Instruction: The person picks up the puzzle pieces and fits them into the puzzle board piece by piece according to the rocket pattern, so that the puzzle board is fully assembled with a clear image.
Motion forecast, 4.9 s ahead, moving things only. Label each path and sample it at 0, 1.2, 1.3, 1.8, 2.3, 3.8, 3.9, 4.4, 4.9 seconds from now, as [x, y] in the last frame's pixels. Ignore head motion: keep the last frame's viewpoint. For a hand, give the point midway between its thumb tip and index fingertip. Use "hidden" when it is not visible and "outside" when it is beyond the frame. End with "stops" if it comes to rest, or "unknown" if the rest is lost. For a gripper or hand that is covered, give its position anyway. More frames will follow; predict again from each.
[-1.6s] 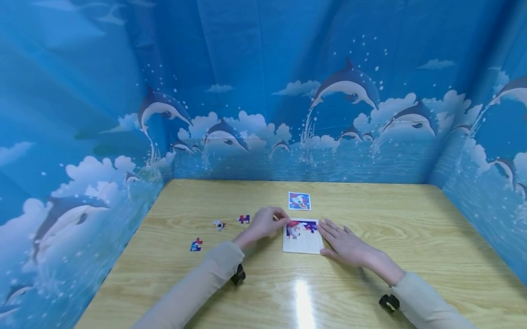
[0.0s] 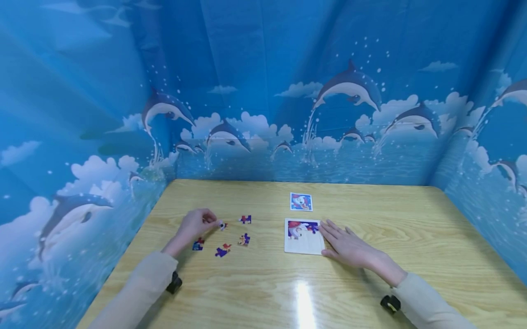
white puzzle piece with face detail: [222, 226] [227, 226] [228, 225] [243, 215] [271, 213] [303, 236] stops
left hand: [217, 222] [223, 219] [224, 217] [240, 208] [269, 207] [305, 229] [305, 229] [303, 230] [300, 216]

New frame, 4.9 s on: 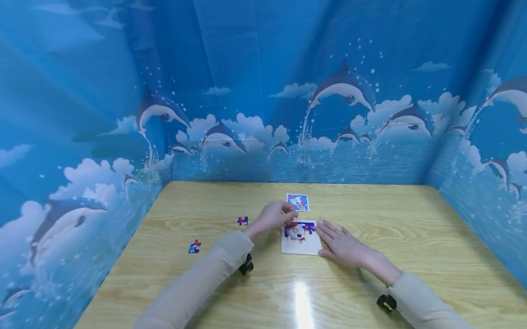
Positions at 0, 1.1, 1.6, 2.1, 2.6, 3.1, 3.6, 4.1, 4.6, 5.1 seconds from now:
purple and red puzzle piece: [242, 221] [242, 221] [243, 221] [243, 221] [251, 218] [274, 213] [300, 224] [311, 233] stops
left hand: [297, 216] [241, 209] [240, 220] [239, 220] [249, 214] [271, 211] [298, 221] [308, 230] stops

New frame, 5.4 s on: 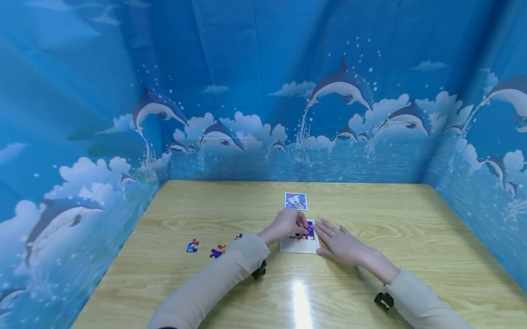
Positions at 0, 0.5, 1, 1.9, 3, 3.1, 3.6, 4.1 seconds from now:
blue and red corner puzzle piece: [193, 246] [193, 246] [193, 246] [193, 246] [191, 246] [191, 246] [196, 244] [215, 234]
left hand: [306, 230] [293, 208] [257, 198] [203, 225] [190, 247] [190, 247] [194, 238] [213, 227]

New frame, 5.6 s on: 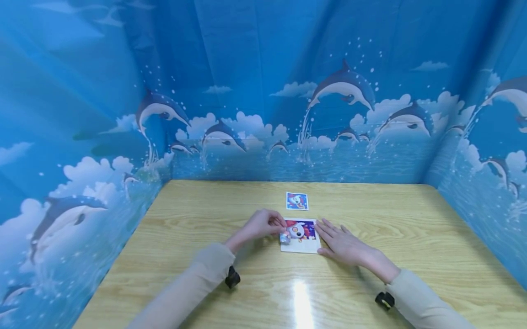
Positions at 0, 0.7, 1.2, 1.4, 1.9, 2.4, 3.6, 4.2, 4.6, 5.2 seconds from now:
left hand: [284, 230] [289, 238] [290, 239] [290, 240] [287, 240] [287, 236] [230, 226] [220, 248] [222, 251] [224, 242]

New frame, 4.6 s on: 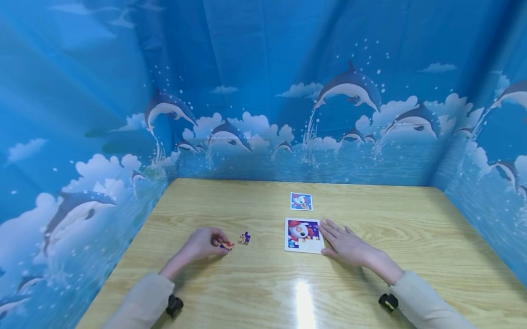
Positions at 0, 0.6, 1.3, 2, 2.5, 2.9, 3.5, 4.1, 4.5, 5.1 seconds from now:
purple and orange puzzle piece: [226, 247] [230, 245] [260, 227] [295, 234] [303, 242] stops
left hand: [226, 249] [228, 240] [259, 222] [297, 228] [304, 238] [305, 240] [305, 241] [289, 221] [261, 218] [247, 233]

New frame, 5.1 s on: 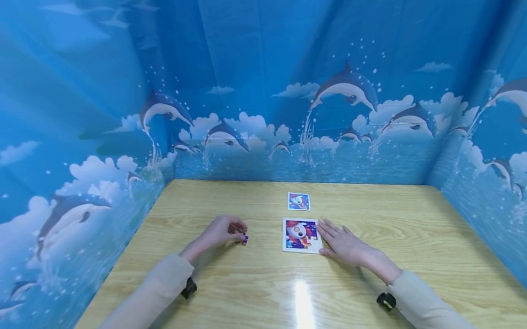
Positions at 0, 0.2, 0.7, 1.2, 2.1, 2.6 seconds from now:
yellow and purple puzzle piece: [243, 239] [243, 239] [242, 239] [250, 235] [299, 229] [312, 243]
left hand: [244, 234] [243, 238] [241, 238] [252, 229] [300, 224] [315, 236]

